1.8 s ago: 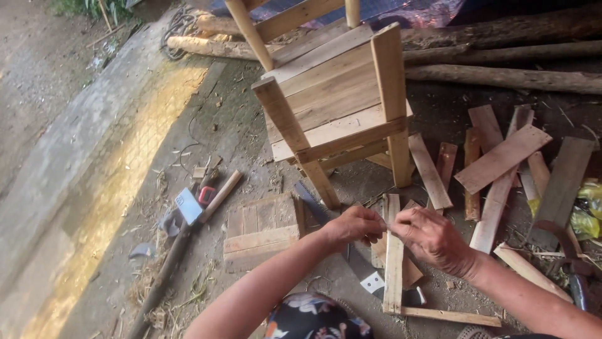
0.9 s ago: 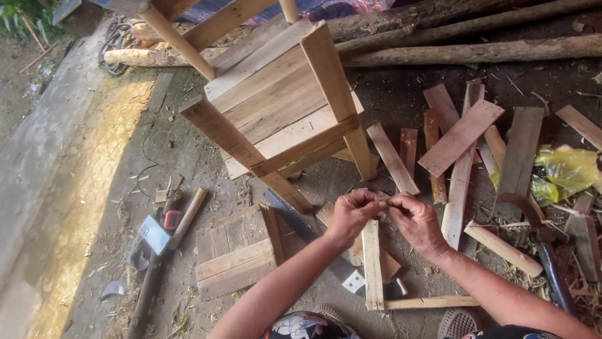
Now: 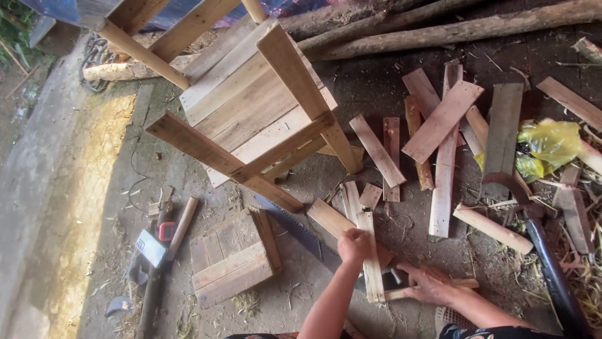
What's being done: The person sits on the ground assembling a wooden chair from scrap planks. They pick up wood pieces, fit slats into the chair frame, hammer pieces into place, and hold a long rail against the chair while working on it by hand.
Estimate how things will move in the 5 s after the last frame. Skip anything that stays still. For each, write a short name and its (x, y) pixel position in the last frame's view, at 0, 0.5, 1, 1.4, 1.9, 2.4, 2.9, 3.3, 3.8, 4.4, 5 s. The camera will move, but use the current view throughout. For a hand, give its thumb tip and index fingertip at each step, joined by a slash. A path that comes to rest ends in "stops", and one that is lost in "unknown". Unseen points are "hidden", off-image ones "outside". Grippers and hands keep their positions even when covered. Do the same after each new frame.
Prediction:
L-shaped piece of two joined wooden slats: (371, 259) (377, 259) (391, 253) (430, 222) (425, 210) (399, 218) (406, 219) (404, 219) (403, 219) (405, 216) (408, 214)
claw hammer with dark handle: (545, 252) (545, 252) (545, 252) (545, 252) (545, 252) (545, 252) (557, 259) (548, 255) (501, 247) (497, 218) (480, 198)
left hand: (365, 234)/(364, 236) (372, 233)/(371, 234) (393, 227)/(394, 231) (433, 217)/(431, 217) (432, 204)/(434, 203) (442, 206)/(444, 203) (458, 204)/(457, 200) (457, 202)/(458, 200) (456, 200)/(455, 200) (462, 203)/(460, 200) (462, 205)/(462, 200)
right hand: (395, 293)/(395, 264) (409, 291)/(406, 288) (418, 297)/(415, 292) (423, 287)/(423, 278) (390, 257)/(387, 240) (468, 236)/(466, 231) (532, 252)/(553, 237) (537, 255)/(544, 255) (479, 252)/(489, 239) (468, 218)/(487, 200) (459, 204)/(479, 182)

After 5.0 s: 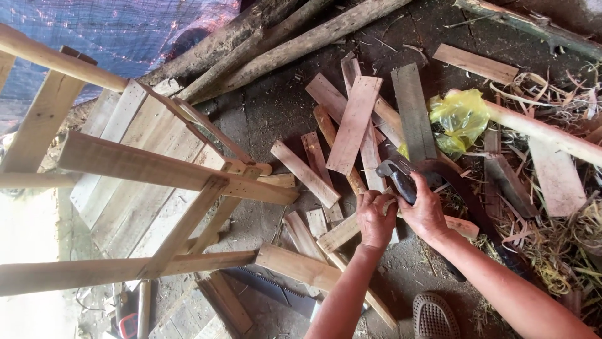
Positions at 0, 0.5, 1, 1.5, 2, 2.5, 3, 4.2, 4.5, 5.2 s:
claw hammer with dark handle: (408, 192) (404, 190) (403, 187) (422, 203) (421, 216) (422, 214) (424, 213) (418, 209) (418, 213) (425, 215)
right hand: (395, 200)/(406, 173) (394, 194)/(403, 171) (391, 193)/(401, 172) (404, 202)/(411, 185) (409, 219)/(415, 196) (409, 217)/(415, 193) (412, 215)/(420, 190) (407, 217)/(411, 194) (408, 218)/(412, 195) (415, 219)/(420, 195)

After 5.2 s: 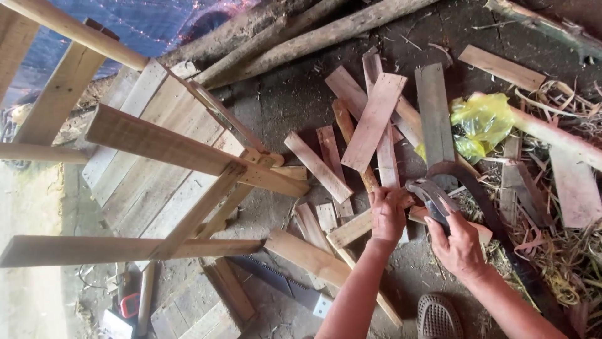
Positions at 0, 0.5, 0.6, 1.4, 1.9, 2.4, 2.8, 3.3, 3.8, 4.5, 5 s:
L-shaped piece of two joined wooden slats: (360, 224) (361, 224) (362, 224) (378, 211) (351, 214) (309, 240) (279, 235) (282, 211) (288, 185) stops
H-shaped wooden chair frame: (199, 211) (199, 211) (199, 211) (199, 211) (199, 211) (199, 211) (199, 211) (199, 211) (199, 211) (214, 195) (206, 205)
claw hammer with dark handle: (439, 217) (435, 221) (431, 219) (473, 242) (477, 230) (471, 304) hidden hidden hidden hidden hidden
left hand: (400, 205)/(401, 200) (398, 202)/(403, 196) (402, 204)/(405, 194) (372, 226)/(367, 203) (350, 245)/(344, 232) (324, 254)/(322, 252) (312, 235)/(314, 241) (310, 219)/(314, 221) (237, 199)/(212, 179) (242, 171)/(218, 152) (245, 165)/(226, 162)
right hand: (428, 220)/(435, 196) (427, 222)/(431, 200) (427, 220)/(427, 198) (476, 252)/(476, 225) (467, 243)/(476, 220) (399, 270)/(384, 236) (290, 284)/(294, 243) (301, 247)/(280, 213) (307, 210)/(291, 186) (294, 213)/(279, 188) (300, 211)/(285, 189)

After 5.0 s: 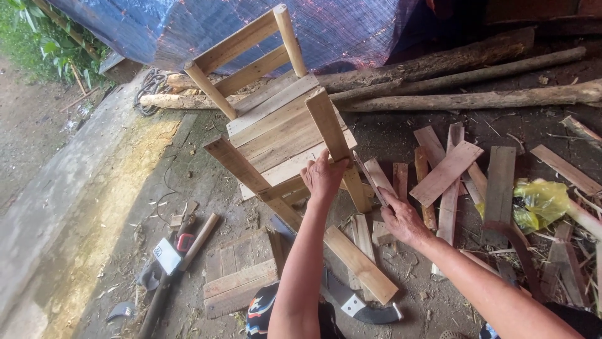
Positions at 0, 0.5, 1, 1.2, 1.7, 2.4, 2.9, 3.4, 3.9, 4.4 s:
L-shaped piece of two joined wooden slats: (376, 186) (385, 183) (387, 187) (385, 190) (385, 191) (383, 188) (393, 179) (402, 169) (387, 167) (437, 149)
H-shaped wooden chair frame: (303, 181) (303, 186) (307, 191) (308, 193) (303, 193) (292, 193) (291, 200) (291, 207) (289, 231) (339, 234)
left hand: (350, 162)/(335, 156) (352, 161)/(336, 166) (363, 162)/(343, 173) (364, 164)/(345, 173) (351, 160)/(341, 173) (328, 155)/(321, 160) (308, 152)/(300, 159) (281, 172)/(280, 173) (271, 205)/(269, 205) (321, 215)/(320, 216)
right hand: (382, 208)/(375, 189) (393, 205)/(386, 185) (394, 208)/(387, 187) (392, 209)/(385, 190) (391, 210)/(384, 192) (393, 212)/(386, 192) (398, 204)/(395, 184) (413, 197)/(413, 174) (402, 197)/(398, 169) (452, 188)/(448, 156)

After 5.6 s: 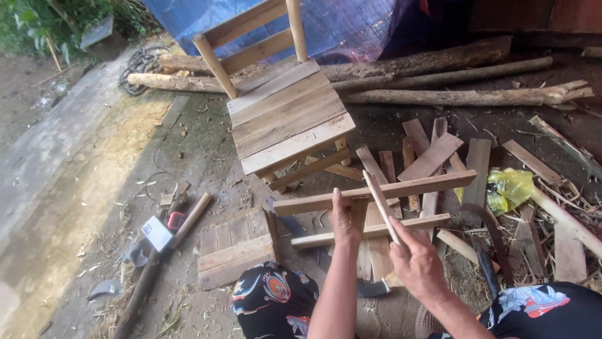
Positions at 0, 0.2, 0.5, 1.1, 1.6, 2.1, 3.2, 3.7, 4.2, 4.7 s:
H-shaped wooden chair frame: (358, 217) (354, 221) (352, 219) (353, 218) (356, 216) (362, 214) (360, 209) (361, 207) stops
left hand: (336, 192)/(348, 200) (335, 195)/(345, 198) (334, 194)/(341, 200) (338, 190)/(304, 215) (339, 188)/(304, 184) (350, 186)/(357, 185) (373, 178)/(367, 170) (371, 179)/(366, 173) (372, 178)/(367, 171) (373, 174)/(367, 170)
right hand: (393, 244)/(391, 216) (385, 248)/(384, 220) (386, 249)/(384, 221) (378, 250)/(378, 222) (376, 245)/(376, 219) (383, 242)/(384, 215) (392, 233)/(384, 203) (388, 233)/(384, 204) (385, 233)/(383, 212) (382, 240)/(389, 202)

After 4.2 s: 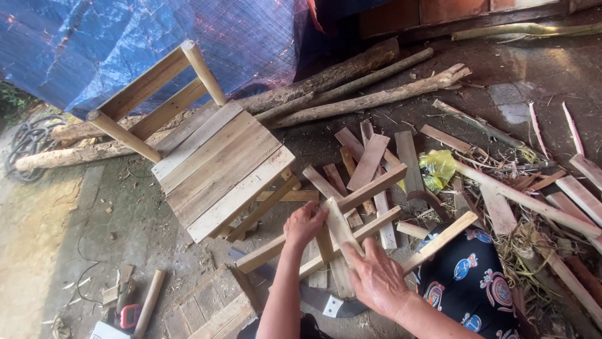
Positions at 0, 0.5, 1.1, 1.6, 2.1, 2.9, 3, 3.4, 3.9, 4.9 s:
L-shaped piece of two joined wooden slats: (342, 231) (342, 234) (345, 235) (344, 233) (345, 236) (354, 242) (357, 245) (364, 246) (360, 248) (363, 283)
H-shaped wooden chair frame: (323, 240) (323, 239) (323, 239) (323, 239) (330, 241) (332, 247) (334, 250) (332, 253) (331, 254) (336, 244)
left hand: (326, 210)/(318, 203) (325, 206)/(318, 202) (326, 206)/(316, 202) (323, 203)/(317, 199) (326, 206)/(320, 201) (324, 209)/(326, 201) (325, 211)/(327, 205) (320, 225)/(326, 211) (329, 218)/(326, 210) (331, 221)/(324, 205)
right hand: (356, 264)/(347, 243) (356, 272)/(349, 233) (361, 266)/(352, 226) (356, 266)/(352, 226) (357, 271)/(353, 234) (364, 270)/(363, 236) (364, 275)/(363, 237) (373, 281)/(373, 241) (368, 277)/(368, 243) (383, 314)/(372, 286)

